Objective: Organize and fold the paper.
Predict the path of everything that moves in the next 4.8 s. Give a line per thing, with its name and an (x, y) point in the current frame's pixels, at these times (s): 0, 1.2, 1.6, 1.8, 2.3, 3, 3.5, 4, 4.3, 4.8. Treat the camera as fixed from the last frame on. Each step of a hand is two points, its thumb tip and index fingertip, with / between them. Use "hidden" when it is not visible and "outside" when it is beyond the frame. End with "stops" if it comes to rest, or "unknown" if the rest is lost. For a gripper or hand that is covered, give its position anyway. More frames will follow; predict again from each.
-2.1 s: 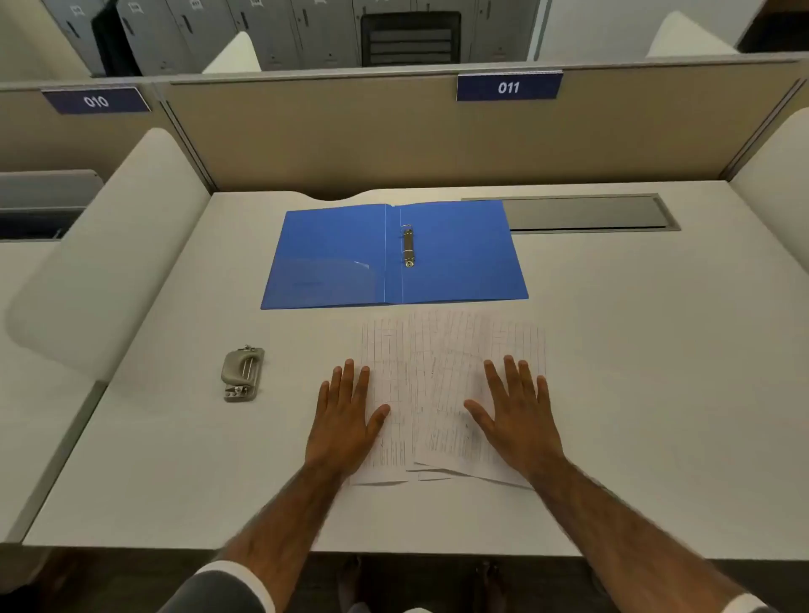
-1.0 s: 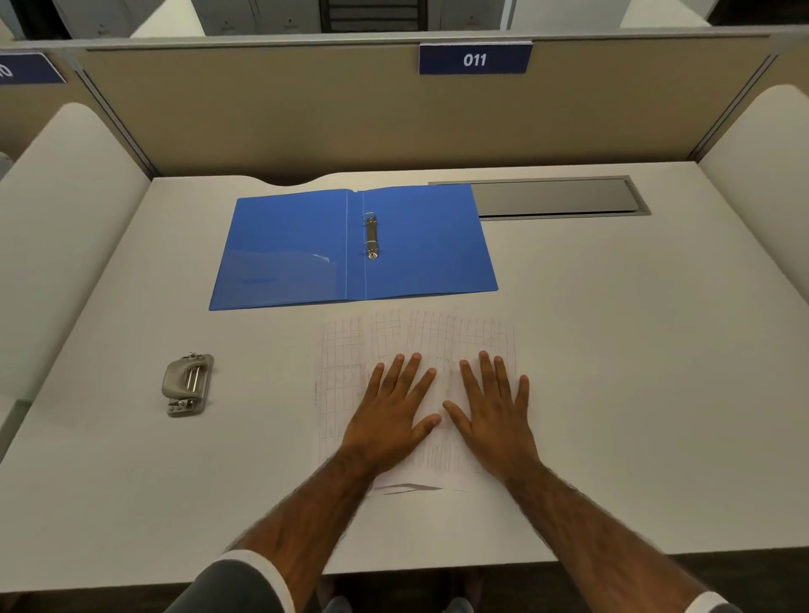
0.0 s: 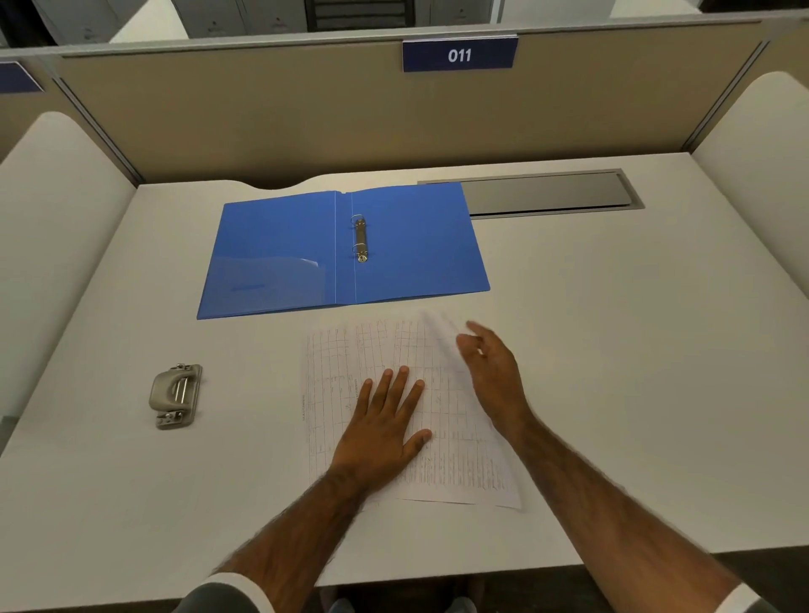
stack of printed white paper sheets: (411, 407) (406, 406) (404, 406) (403, 406) (436, 348) (447, 306) (453, 304) (377, 370) (357, 404) (359, 415)
left hand: (432, 429)/(417, 377) (418, 415)/(401, 366) (418, 415)/(400, 366) (418, 415)/(400, 366) (384, 327)/(378, 317) (401, 316)/(398, 304) (405, 315)/(406, 312) (329, 357)/(322, 349) (315, 383)/(289, 356) (351, 408)/(338, 372)
right hand: (456, 341)/(458, 337) (437, 341)/(456, 316) (431, 339)/(457, 312) (444, 365)/(453, 353) (480, 346)/(475, 326) (475, 326)/(481, 316) (480, 321)/(483, 322) (410, 349)/(412, 334) (382, 381)/(387, 366) (397, 359)/(387, 353)

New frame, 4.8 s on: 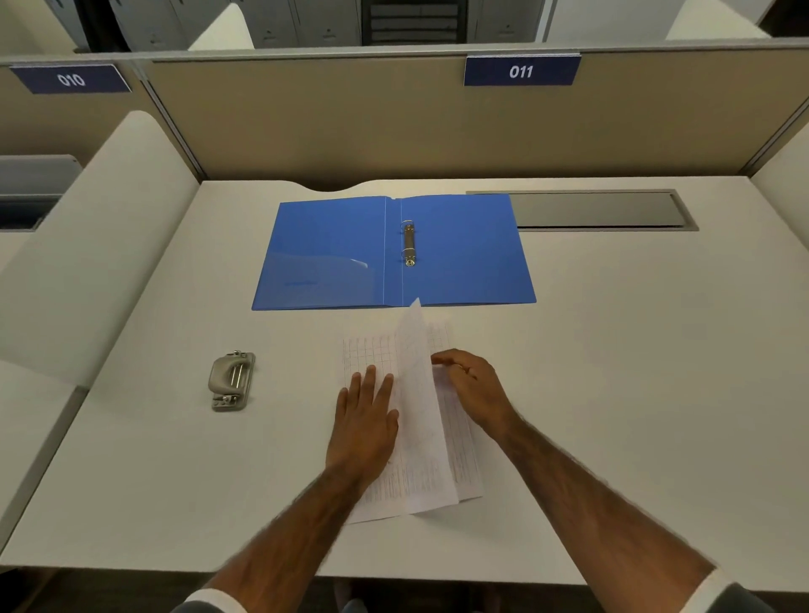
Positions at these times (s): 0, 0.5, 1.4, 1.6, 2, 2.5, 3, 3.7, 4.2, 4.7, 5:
stack of printed white paper sheets: (404, 415) (408, 416) (438, 306) (442, 287) (447, 321) (454, 316) (451, 315) (441, 363) (441, 401) stops
left hand: (399, 406)/(386, 371) (400, 411)/(384, 371) (400, 313)/(403, 307) (403, 309)/(402, 302) (410, 313)/(411, 307) (410, 320)/(411, 320) (411, 325)/(408, 319) (404, 339)/(400, 336) (405, 379)/(380, 350) (436, 403)/(424, 363) (436, 409)/(425, 369)
right hand: (447, 362)/(435, 356) (444, 346)/(444, 345) (478, 327)/(483, 301) (480, 321)/(488, 293) (478, 325)/(483, 317) (489, 322)/(491, 319) (488, 332)/(486, 326) (488, 342)/(485, 339) (478, 379)/(483, 374) (454, 392)/(466, 353) (440, 409)/(453, 371)

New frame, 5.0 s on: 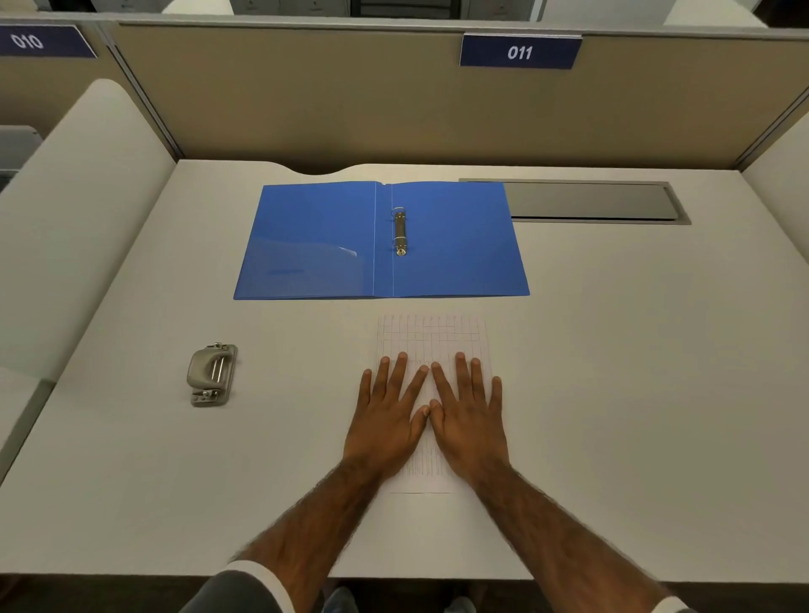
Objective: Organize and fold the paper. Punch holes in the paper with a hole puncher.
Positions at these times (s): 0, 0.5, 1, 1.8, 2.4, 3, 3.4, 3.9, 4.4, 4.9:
stack of printed white paper sheets: (432, 399) (432, 399) (432, 399) (432, 399) (432, 399) (432, 399) (441, 396) (443, 384) (429, 389) (426, 390)
grey metal hole puncher: (212, 374) (212, 374) (207, 373) (328, 375) (342, 376) stops
left hand: (428, 406)/(417, 364) (361, 382)/(349, 346) (206, 359)/(195, 375) (332, 361)/(318, 374) (346, 363)/(328, 370) (460, 407)/(445, 362) (459, 406)/(444, 361) (329, 340)/(327, 335) (337, 354)/(331, 360) (339, 355)/(332, 360)
right hand: (432, 405)/(445, 366) (425, 392)/(450, 349) (328, 399)/(341, 373) (433, 357)/(437, 345) (461, 372)/(466, 361) (454, 328)/(481, 302) (477, 346)/(488, 339) (489, 375)/(483, 373) (475, 383)/(468, 377) (474, 384)/(468, 376)

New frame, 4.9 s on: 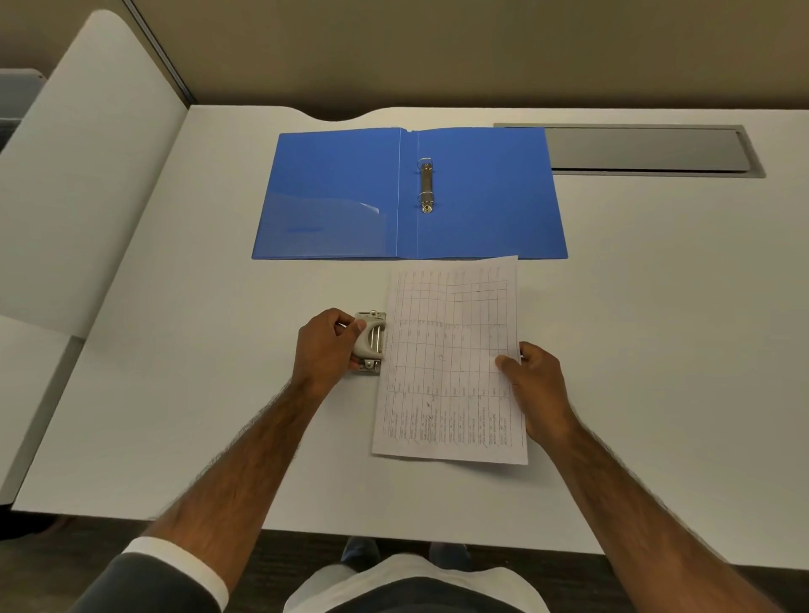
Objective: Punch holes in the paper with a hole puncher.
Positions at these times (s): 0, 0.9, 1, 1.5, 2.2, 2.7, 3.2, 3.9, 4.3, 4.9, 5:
stack of printed white paper sheets: (450, 358) (431, 352) stops
left hand: (359, 320)/(353, 325) (361, 319)/(351, 325) (360, 320)/(351, 325) (361, 318)/(351, 320) (367, 292)/(343, 280) (360, 291)/(338, 278) (359, 292)/(334, 278) stops
right hand: (502, 354)/(496, 345) (481, 343)/(476, 340) (483, 344)/(478, 340) (483, 346)/(479, 342) (483, 348)/(479, 343) (483, 344)/(482, 340) stops

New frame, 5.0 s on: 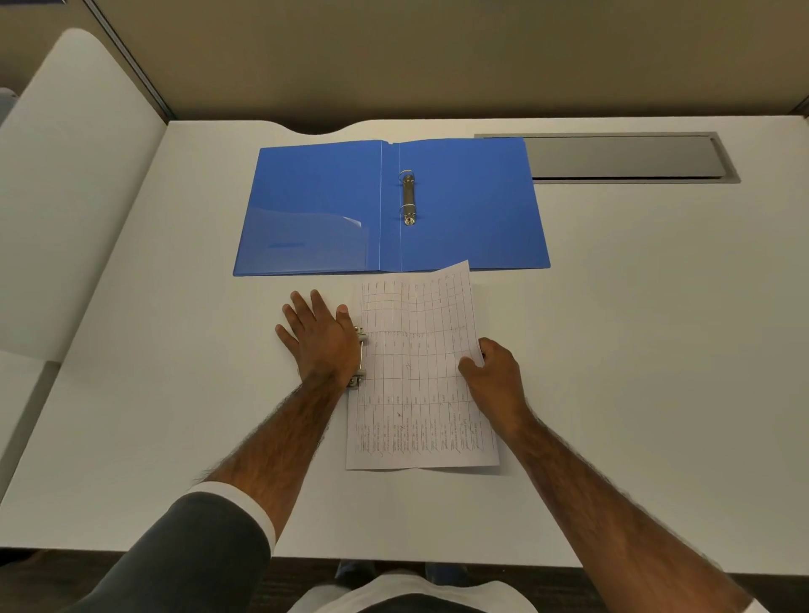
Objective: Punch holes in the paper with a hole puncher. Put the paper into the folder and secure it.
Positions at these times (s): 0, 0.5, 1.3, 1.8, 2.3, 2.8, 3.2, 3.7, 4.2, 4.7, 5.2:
stack of printed white paper sheets: (417, 367) (419, 367) (422, 367) (463, 370) (471, 370) (475, 375) (472, 375) (468, 380) (465, 356) (480, 312) (488, 312)
grey metal hole puncher: (348, 358) (346, 360) (348, 356) (345, 365) (325, 367) (224, 364) (199, 355) stops
left hand: (341, 309)/(312, 294) (336, 313)/(308, 292) (353, 326)/(342, 341) (347, 356)/(331, 357) (325, 356)/(309, 358) (221, 355)/(206, 363) (191, 346)/(178, 353) (328, 367)/(319, 350) (418, 338)/(425, 331) (446, 319)/(441, 308) (446, 310)/(450, 304)
right hand: (465, 352)/(464, 351) (466, 353)/(466, 347) (469, 356)/(466, 352) (513, 362)/(506, 354) (516, 352)/(522, 357) (517, 356)/(523, 356) (514, 357)/(518, 356) (507, 367)/(512, 369) (521, 339)/(518, 332) (520, 339)/(526, 310) (536, 344)/(534, 326)

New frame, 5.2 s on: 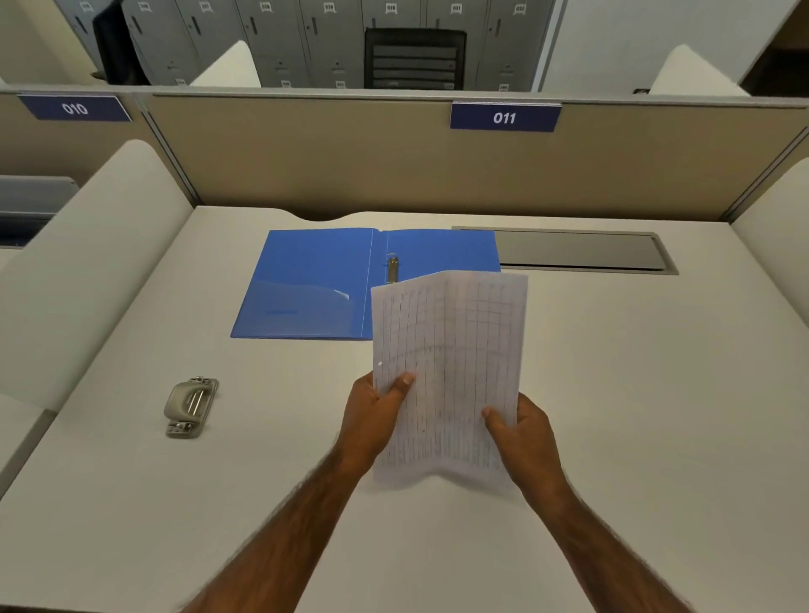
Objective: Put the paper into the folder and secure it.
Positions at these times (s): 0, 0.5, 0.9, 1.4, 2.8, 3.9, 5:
stack of printed white paper sheets: (446, 377) (448, 416) (469, 406) (493, 353) (491, 373) stops
blue ring binder: (377, 282) (377, 282) (376, 283) (386, 299) (406, 371) stops
left hand: (408, 372)/(412, 368) (397, 377)/(397, 389) (394, 350)/(377, 316) (421, 370)/(401, 332) (413, 383)/(412, 376) (416, 375)/(416, 373) (416, 370)/(414, 372)
right hand: (487, 407)/(487, 391) (494, 425)/(488, 410) (510, 418)/(505, 401) (531, 366)/(530, 352) (527, 379)/(525, 369) (465, 365)/(460, 366) (432, 395)/(430, 382)

